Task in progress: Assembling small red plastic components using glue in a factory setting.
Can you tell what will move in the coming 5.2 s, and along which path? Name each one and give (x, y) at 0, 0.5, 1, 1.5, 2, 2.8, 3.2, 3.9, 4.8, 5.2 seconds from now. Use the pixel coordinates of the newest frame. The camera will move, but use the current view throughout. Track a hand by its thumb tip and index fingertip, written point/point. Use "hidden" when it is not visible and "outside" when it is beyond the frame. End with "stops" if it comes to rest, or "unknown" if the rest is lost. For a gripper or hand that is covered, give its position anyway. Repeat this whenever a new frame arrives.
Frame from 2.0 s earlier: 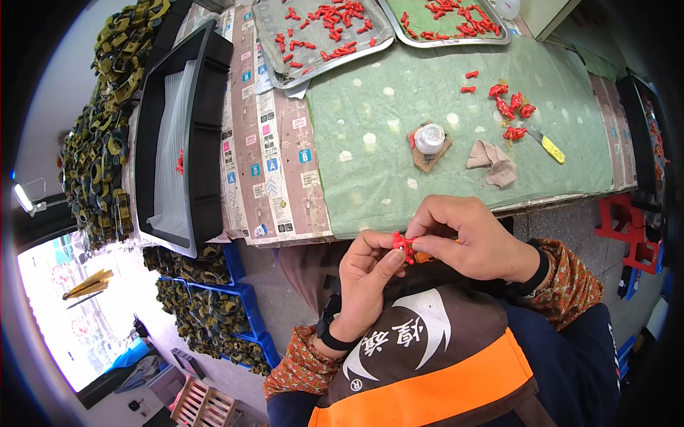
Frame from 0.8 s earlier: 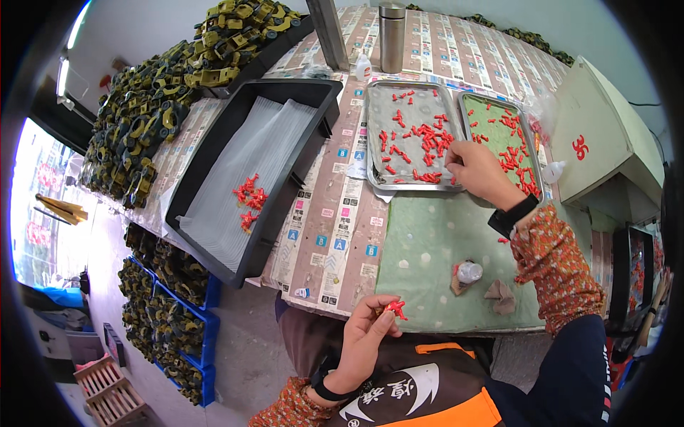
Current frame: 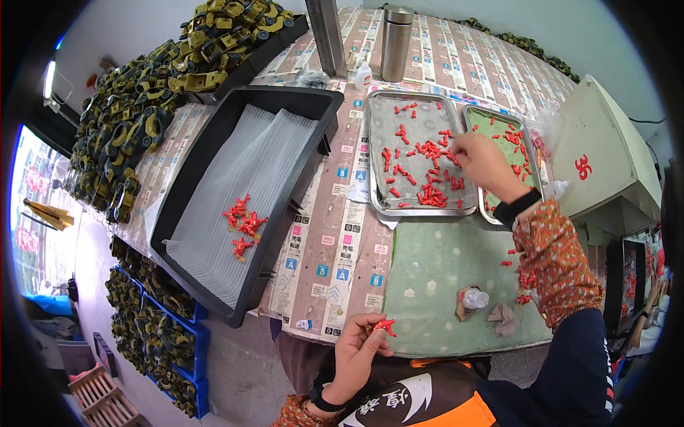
red plastic toy figure: (385, 326) (383, 325) (399, 332) (445, 340) (431, 355) (432, 352) (430, 352) (428, 352) (434, 358) (435, 360)
small red plastic limb: hidden hidden (461, 210) (449, 331) (451, 351) (485, 298) (484, 299) (490, 306) (452, 361) (451, 363)
left hand: (382, 331)/(381, 318) (380, 330)/(380, 316) (390, 331)/(398, 319) (440, 338)/(444, 329) (441, 355)/(442, 348) (430, 354)/(431, 338) (431, 355)/(431, 342) (428, 353)/(432, 337) (428, 358)/(436, 345) (434, 361)/(438, 348)
right hand: (457, 161)/(451, 156) (443, 149)/(444, 146) (464, 199)/(456, 199) (453, 326)/(453, 321) (460, 350)/(461, 345) (492, 301)/(496, 299) (490, 302)/(495, 299) (498, 304)/(499, 306) (458, 362)/(465, 359) (457, 365)/(465, 361)

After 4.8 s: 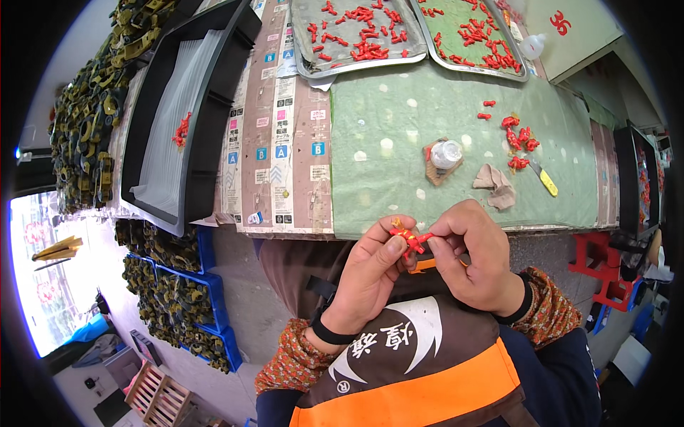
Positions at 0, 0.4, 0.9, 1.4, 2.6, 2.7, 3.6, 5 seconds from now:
red plastic toy figure: (406, 238) (408, 240) (409, 241) (410, 241) (411, 241) (412, 241) (403, 242) (406, 254)
small red plastic limb: (424, 237) (426, 241) (425, 244) (424, 243) (423, 237) (425, 235) (420, 233) (418, 254)
left hand: (397, 237)/(409, 221) (404, 241)/(411, 225) (405, 243)/(413, 231) (406, 241)/(413, 231) (404, 237)/(407, 220) (403, 235)/(404, 213) (402, 242)/(416, 232) (396, 252)/(410, 254)
right hand: (435, 240)/(441, 232) (436, 245)/(443, 236) (436, 248)/(442, 239) (435, 245)/(440, 237) (435, 242)/(437, 231) (435, 242)/(433, 226) (432, 237)/(429, 225) (429, 256)/(432, 250)

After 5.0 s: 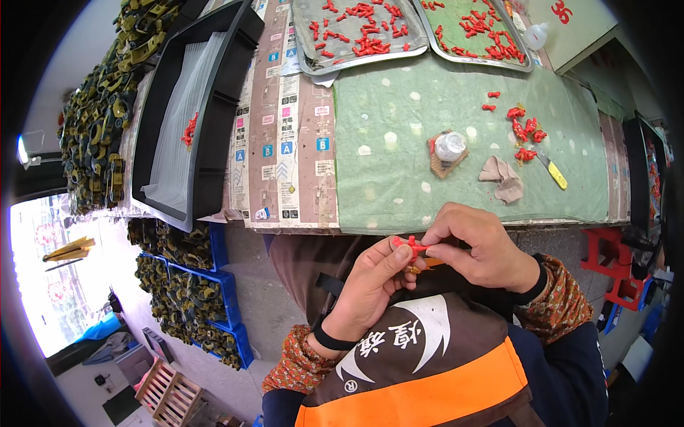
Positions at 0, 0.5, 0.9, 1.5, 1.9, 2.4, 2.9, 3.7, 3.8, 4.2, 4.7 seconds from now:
red plastic toy figure: (410, 248) (411, 249) (407, 246) (393, 238) (331, 197) (294, 165) stops
red plastic toy figure: (515, 112) (515, 112) (515, 112) (515, 112) (515, 112) (515, 112) (518, 112) (464, 212) (461, 211) (404, 210) (363, 212)
left hand: (401, 246)/(415, 249) (403, 249)/(417, 251) (399, 246)/(411, 246) (379, 239)/(388, 232) (337, 198)/(330, 188) (303, 164)/(299, 149) (322, 178)/(310, 151) (459, 232)/(453, 203) (455, 230)/(450, 203) (402, 218)/(398, 204) (364, 218)/(360, 206)
right hand: (434, 251)/(436, 243) (432, 250)/(437, 245) (431, 245)/(428, 234) (421, 246)/(415, 230) (441, 231)/(438, 218) (490, 196)/(490, 187) (527, 118)/(526, 109) (482, 227)/(479, 216) (480, 226)/(478, 215) (502, 45)/(500, 39) (470, 24)/(469, 23)

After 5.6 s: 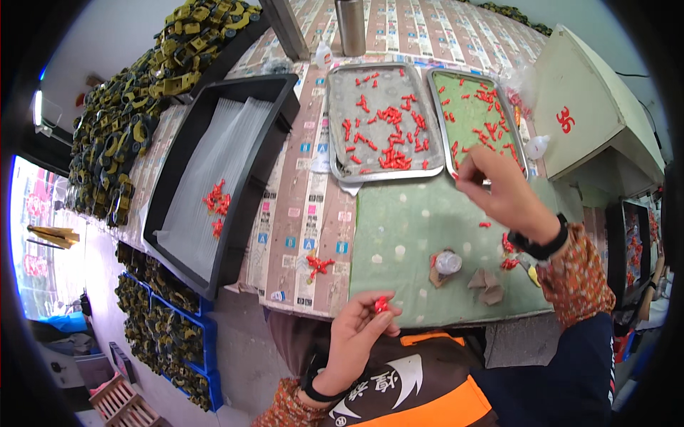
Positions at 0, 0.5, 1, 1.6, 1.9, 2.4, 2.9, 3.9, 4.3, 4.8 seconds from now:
red plastic toy figure: (382, 305) (415, 309) (413, 328) (405, 320) (406, 323) (404, 326) (406, 323) (399, 338) (401, 341) (403, 344)
small red plastic limb: (454, 176) (428, 309) (427, 327) (467, 267) (459, 262) (461, 261) (465, 277) (409, 340) (408, 343) (406, 346)
left hand: (387, 312)/(386, 295) (422, 315)/(422, 301) (419, 328)/(418, 319) (405, 327)/(411, 305) (403, 330)/(406, 310) (404, 331)/(406, 315) (402, 331)/(406, 313) (398, 344)/(390, 333) (399, 345)/(392, 337) (395, 341)/(399, 340)
right hand: (464, 185)/(470, 178) (443, 328)/(443, 320) (436, 327)/(431, 322) (477, 269)/(478, 266) (469, 264)/(471, 260) (470, 264)/(472, 260) (473, 274)/(470, 274) (415, 342)/(417, 336) (414, 344)/(419, 339) (412, 347)/(419, 344)

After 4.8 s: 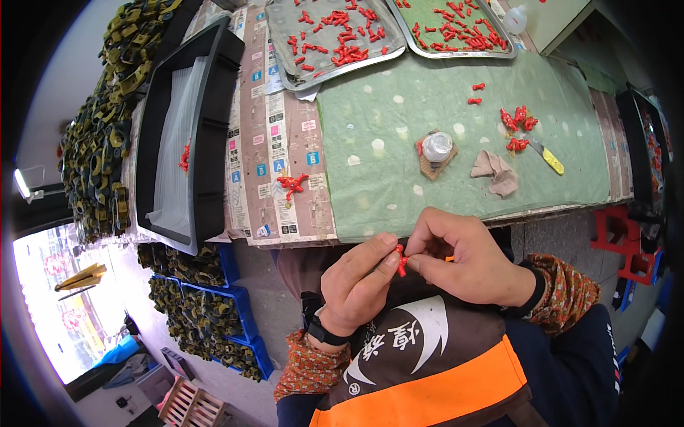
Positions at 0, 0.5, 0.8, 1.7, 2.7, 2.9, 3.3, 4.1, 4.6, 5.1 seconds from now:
red plastic toy figure: (401, 259) (405, 265) (406, 268) (409, 270) (404, 263) (406, 262) (407, 262) (437, 302) (443, 310) (442, 304)
left hand: (394, 258)/(394, 253) (393, 264)/(394, 259) (395, 271)/(397, 263) (398, 270)/(401, 263) (398, 265)/(402, 260) (407, 265)/(405, 260) (414, 269)/(408, 259) (433, 301)/(437, 301) (440, 309)/(442, 309) (438, 304)/(442, 304)
right hand: (413, 261)/(421, 256) (411, 264)/(420, 259) (412, 268)/(421, 261) (414, 269)/(422, 263) (407, 264)/(411, 258) (408, 261)/(413, 255) (410, 261)/(416, 253) (437, 294)/(442, 286) (444, 301)/(450, 292) (446, 300)/(450, 292)

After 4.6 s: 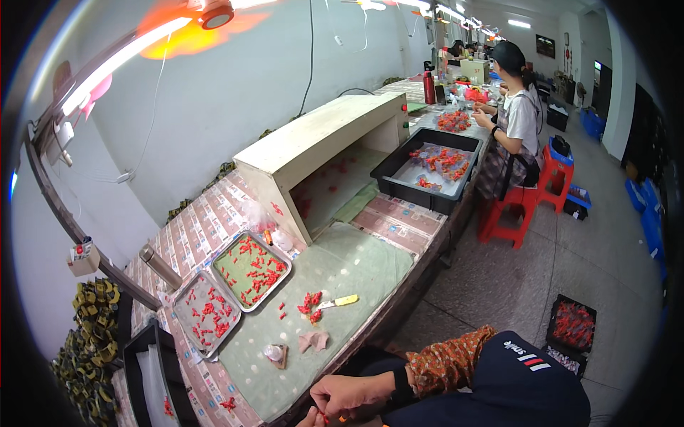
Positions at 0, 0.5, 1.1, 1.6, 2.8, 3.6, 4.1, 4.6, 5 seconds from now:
red plastic toy figure: (325, 420) (326, 418) (328, 417) (331, 414) (293, 424) (280, 420) (290, 408) (293, 401) (274, 393)
small red plastic limb: hidden hidden hidden hidden hidden (278, 414) (288, 402) (291, 396) hidden
left hand: (325, 420)/(321, 419) (327, 420)/(321, 417) (328, 417)/(324, 415) (329, 415)/(325, 413) (291, 420)/(286, 418) (285, 423)/(282, 421) (292, 411)/(292, 410) (295, 405)/(294, 405) (272, 398)/(274, 391)
right hand: (328, 416)/(327, 410) (329, 415)/(328, 410) (332, 413)/(332, 408) (334, 411)/(334, 407) (296, 418)/(299, 415) (282, 414)/(278, 411) (290, 400)/(292, 398) (293, 394)/(295, 392) (266, 366)/(265, 363)

